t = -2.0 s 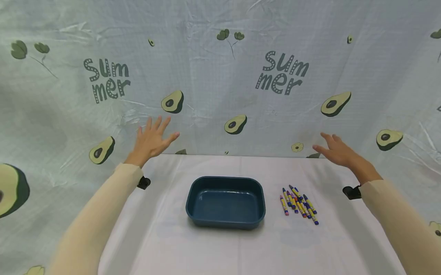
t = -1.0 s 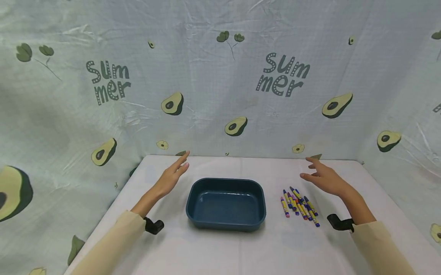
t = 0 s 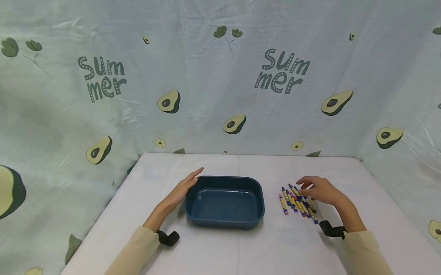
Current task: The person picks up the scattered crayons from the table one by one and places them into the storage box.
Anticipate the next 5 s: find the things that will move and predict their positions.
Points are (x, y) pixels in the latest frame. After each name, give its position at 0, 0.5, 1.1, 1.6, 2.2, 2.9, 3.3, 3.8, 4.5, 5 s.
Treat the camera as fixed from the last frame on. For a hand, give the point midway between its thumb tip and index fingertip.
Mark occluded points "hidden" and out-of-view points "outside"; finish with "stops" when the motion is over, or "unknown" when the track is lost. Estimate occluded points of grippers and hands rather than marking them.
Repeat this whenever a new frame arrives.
dark blue crayon with yellow wrapper: (295, 191) (295, 191) (295, 191) (295, 191) (293, 190) (282, 181) (265, 175) (234, 175) (212, 188) (207, 200)
right hand: (294, 189) (296, 190) (294, 188) (289, 189) (287, 187) (275, 179) (258, 174) (228, 175) (205, 188) (200, 199)

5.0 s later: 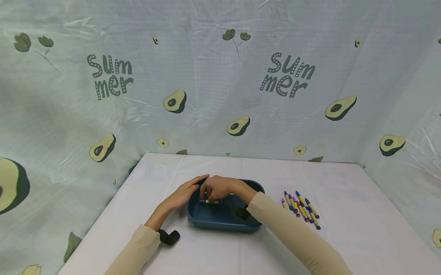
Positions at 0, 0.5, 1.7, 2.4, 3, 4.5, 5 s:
dark blue crayon with yellow wrapper: (210, 202) (209, 211) (210, 215) stops
right hand: (202, 200) (201, 209) (226, 193) (272, 185) (290, 189) (306, 202) (307, 197)

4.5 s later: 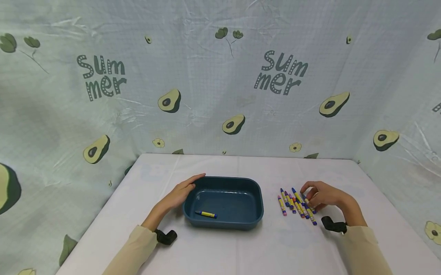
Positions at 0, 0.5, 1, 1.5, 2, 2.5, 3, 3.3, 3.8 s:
dark blue crayon with yellow wrapper: (308, 203) (309, 199) (302, 189) (291, 184) (272, 181) (244, 178) (226, 186) (220, 193) (212, 203)
right hand: (301, 199) (302, 194) (297, 184) (285, 178) (266, 177) (237, 175) (219, 184) (212, 192) (205, 201)

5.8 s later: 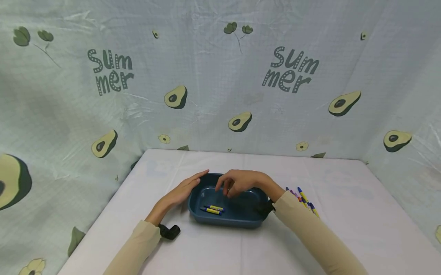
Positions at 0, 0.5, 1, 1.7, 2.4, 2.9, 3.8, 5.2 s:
indigo crayon with yellow wrapper: (316, 214) (316, 214) (316, 214) (316, 214) (316, 214) (318, 211) (318, 209) (307, 200)
right hand: (219, 194) (241, 186) (269, 184) (299, 191) (308, 203) (309, 203) (309, 201) (299, 194)

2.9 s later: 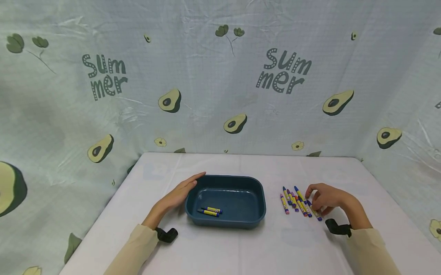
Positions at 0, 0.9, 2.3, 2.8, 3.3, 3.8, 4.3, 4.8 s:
indigo crayon with yellow wrapper: (314, 211) (314, 208) (302, 200) (295, 198) (274, 186) (253, 181) (237, 185) (224, 191)
right hand: (305, 203) (305, 201) (295, 194) (286, 190) (266, 182) (245, 178) (228, 182) (215, 187)

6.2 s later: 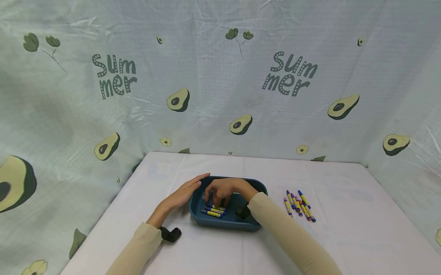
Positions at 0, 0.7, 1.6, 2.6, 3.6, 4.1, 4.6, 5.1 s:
right hand: (207, 204) (221, 192) (284, 181) (299, 192) (300, 196) (300, 195) stops

